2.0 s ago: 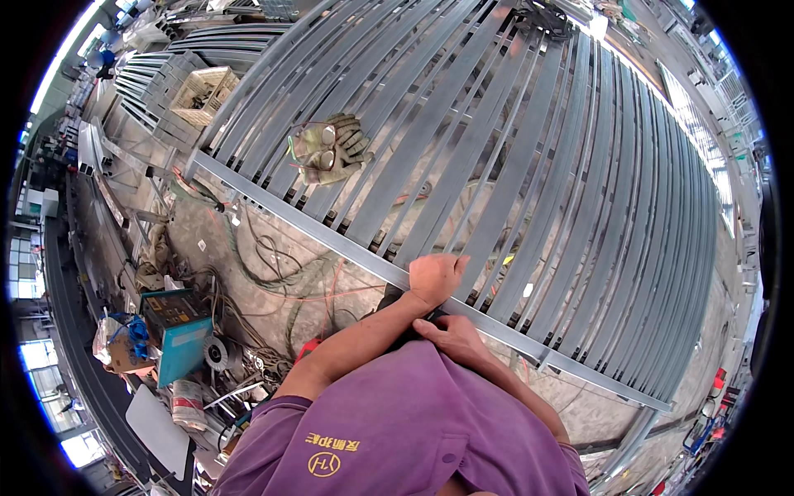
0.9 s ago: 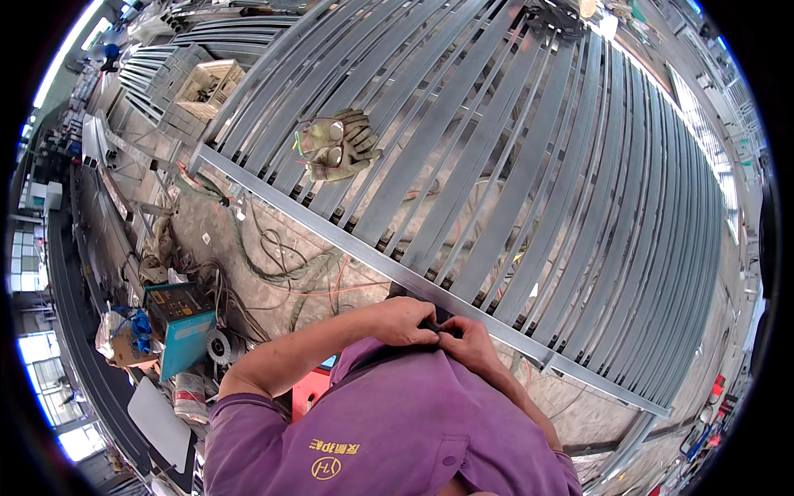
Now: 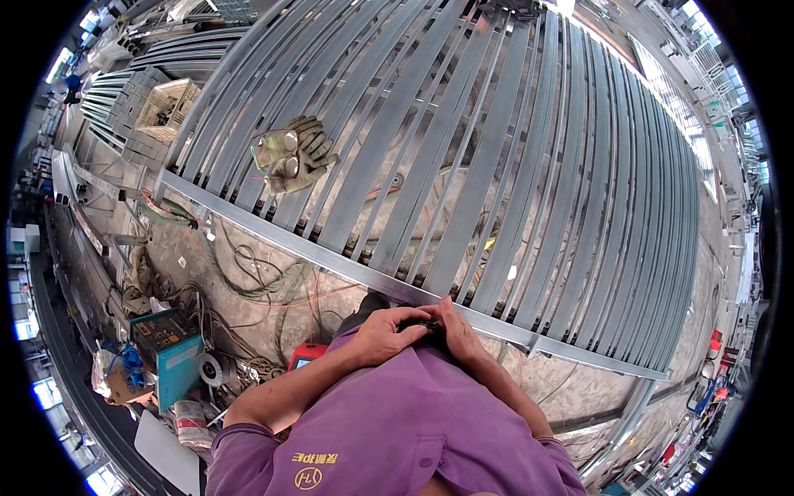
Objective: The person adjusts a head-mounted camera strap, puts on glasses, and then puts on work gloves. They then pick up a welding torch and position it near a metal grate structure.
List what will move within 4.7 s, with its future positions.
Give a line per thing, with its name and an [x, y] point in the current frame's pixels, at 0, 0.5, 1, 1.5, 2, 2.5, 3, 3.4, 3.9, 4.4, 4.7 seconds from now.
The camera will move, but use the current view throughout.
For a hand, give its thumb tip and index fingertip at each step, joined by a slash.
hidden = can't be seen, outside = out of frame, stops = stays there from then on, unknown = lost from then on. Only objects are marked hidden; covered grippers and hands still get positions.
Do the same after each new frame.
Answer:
black webbing strap with buckle: [429, 326] [427, 332] [432, 333] [436, 335] [438, 333] [437, 333] [431, 333] [443, 341] [447, 349] [479, 328] [614, 381]
left hand: [423, 330]/[430, 318] [426, 339]/[432, 323] [433, 347]/[441, 330] [440, 347]/[446, 326] [439, 343]/[444, 323] [445, 343]/[450, 328] [435, 344]/[440, 335] [450, 354]/[459, 338] [447, 352]/[454, 343] [459, 328]/[452, 333] [438, 310]/[435, 320]
right hand: [446, 296]/[418, 314] [436, 301]/[416, 319] [436, 299]/[423, 309] [449, 292]/[430, 300] [463, 289]/[435, 303] [458, 296]/[432, 301] [453, 317]/[435, 333] [464, 302]/[435, 310] [469, 315]/[441, 329] [544, 322]/[511, 324] [640, 371]/[611, 367]

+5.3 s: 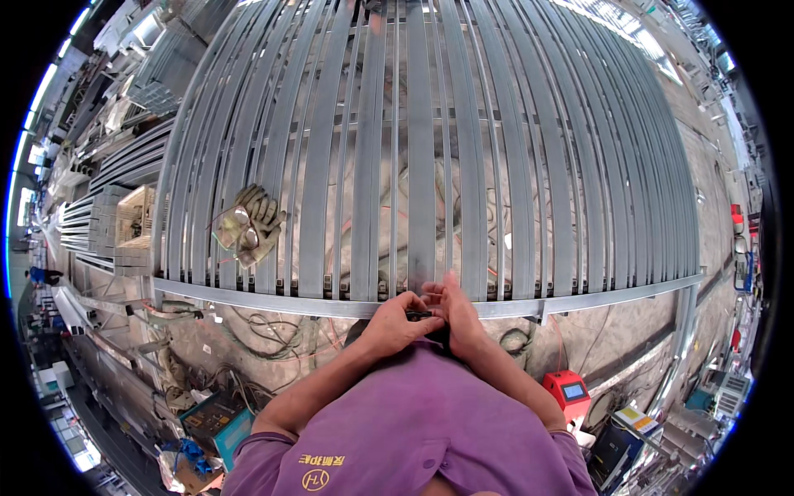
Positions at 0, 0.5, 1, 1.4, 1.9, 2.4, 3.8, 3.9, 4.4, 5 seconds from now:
black webbing strap with buckle: [423, 317] [405, 318] [409, 302] [422, 317] [425, 309] [420, 309] [418, 315] [419, 315] [413, 306] [407, 299]
left hand: [439, 323]/[422, 313] [408, 325]/[404, 315] [399, 290]/[392, 299] [399, 285]/[394, 293] [397, 283]/[393, 291] [396, 283]/[389, 291] [392, 280]/[389, 289] [393, 280]/[388, 289] [399, 288]/[398, 298] [395, 303]/[396, 293]
right hand: [448, 275]/[423, 291] [431, 268]/[403, 284] [441, 295]/[430, 300] [444, 337]/[438, 329] [449, 321]/[441, 308] [432, 329]/[429, 314] [441, 346]/[433, 311] [442, 341]/[437, 311] [430, 311]/[425, 310] [418, 308]/[419, 299]

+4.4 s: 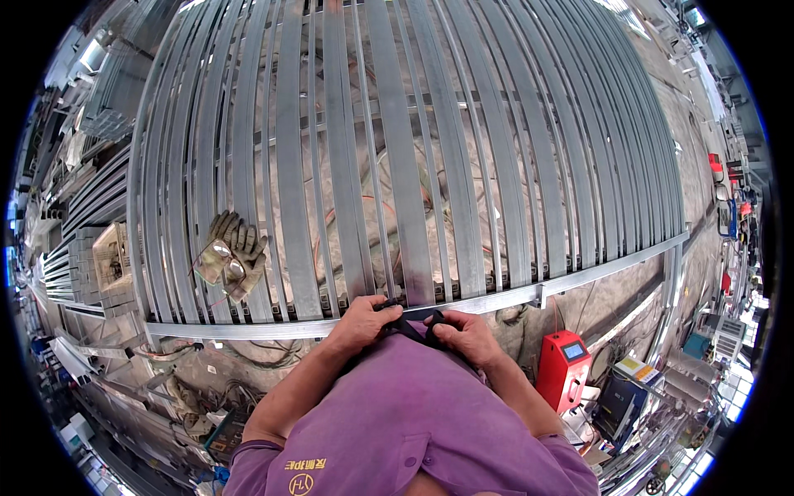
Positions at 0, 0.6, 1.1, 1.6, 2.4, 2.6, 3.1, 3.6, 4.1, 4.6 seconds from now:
left hand: [401, 308]/[401, 316] [400, 323]/[398, 310] [401, 327]/[402, 314] [423, 319]/[411, 319] [421, 331]/[415, 322] [415, 330]/[409, 315] [404, 328]/[407, 316] [409, 333]/[413, 317] [414, 335]/[418, 313] [393, 342]/[395, 322]
right hand: [436, 325]/[429, 322] [424, 325]/[422, 314] [423, 333]/[420, 320] [424, 325]/[417, 306] [439, 339]/[432, 325] [443, 333]/[437, 319] [442, 331]/[434, 318] [438, 333]/[429, 323] [434, 330]/[424, 321] [437, 328]/[427, 314]

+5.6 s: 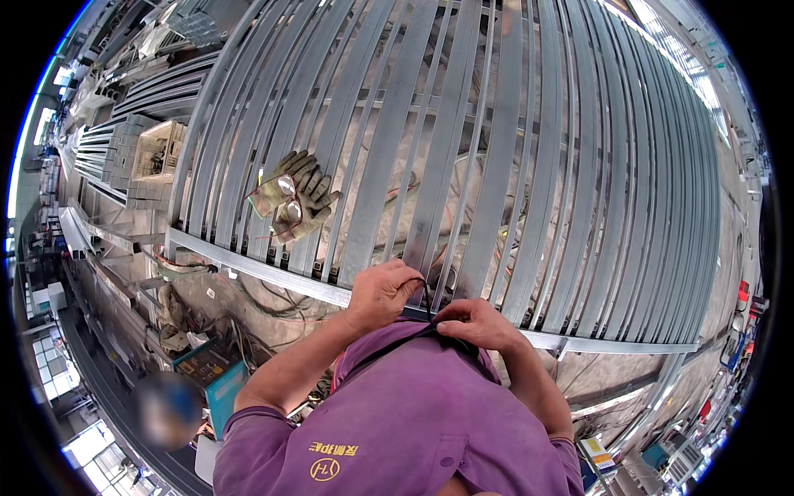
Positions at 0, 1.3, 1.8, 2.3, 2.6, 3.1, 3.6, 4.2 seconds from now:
black webbing strap with buckle: [429, 327] [435, 331] [437, 329] [434, 330] [450, 325] [439, 331] [442, 322] [453, 324]
left hand: [419, 283]/[419, 281] [430, 330]/[431, 333] [431, 327]/[431, 330] [432, 324]/[432, 329] [442, 328]/[438, 332] [441, 332]/[436, 331] [440, 328]/[440, 330] [444, 334]/[440, 327]
right hand: [441, 330]/[438, 322] [444, 338]/[444, 330] [449, 326]/[452, 323] [447, 328]/[447, 323] [459, 320]/[459, 319] [449, 326]/[447, 318] [452, 315]/[450, 310] [465, 305]/[457, 298]

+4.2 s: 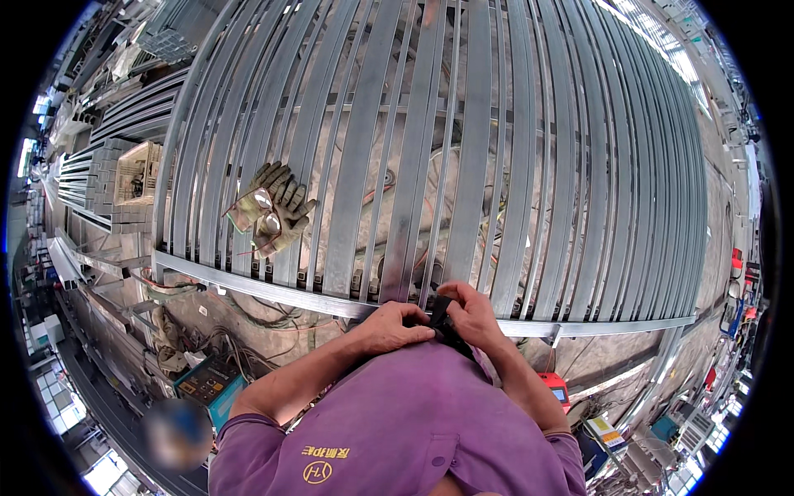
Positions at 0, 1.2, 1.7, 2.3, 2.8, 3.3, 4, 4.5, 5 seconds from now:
black webbing strap with buckle: [440, 322] [424, 319] [419, 321] [423, 322] [426, 324] [429, 335] [432, 334] [431, 332] [425, 334]
left hand: [431, 333]/[427, 327] [418, 308]/[420, 312] [411, 308]/[414, 307] [417, 299]/[415, 304] [414, 295]/[415, 302] [405, 315]/[412, 316] [393, 311]/[402, 317] [401, 290]/[415, 296] [372, 309]/[381, 315]
right hand: [451, 302]/[442, 296] [412, 291]/[402, 287] [433, 317]/[429, 319] [437, 325]/[430, 326] [444, 327]/[431, 326] [443, 352]/[434, 326] [441, 351]/[434, 325] [439, 346]/[432, 326] [432, 349]/[431, 330]

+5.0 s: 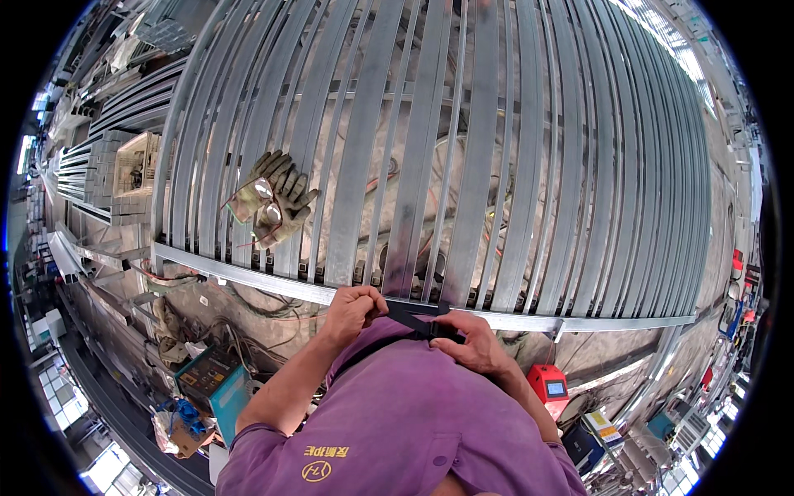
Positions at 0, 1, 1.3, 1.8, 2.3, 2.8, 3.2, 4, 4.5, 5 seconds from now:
left hand: [374, 303]/[384, 309] [375, 302]/[388, 306] [374, 303]/[387, 302] [394, 282]/[396, 261] [423, 335]/[424, 323] [433, 337]/[435, 322] [426, 305]/[428, 311] [387, 275]/[395, 298] [385, 273]/[396, 298] [414, 250]/[422, 263]
right hand: [435, 344]/[435, 324] [456, 353]/[447, 322] [450, 339]/[444, 321] [427, 302]/[427, 306] [429, 277]/[426, 282] [419, 264]/[423, 274] [387, 268]/[392, 269] [424, 342]/[426, 327] [430, 332]/[426, 327] [425, 296]/[413, 296]

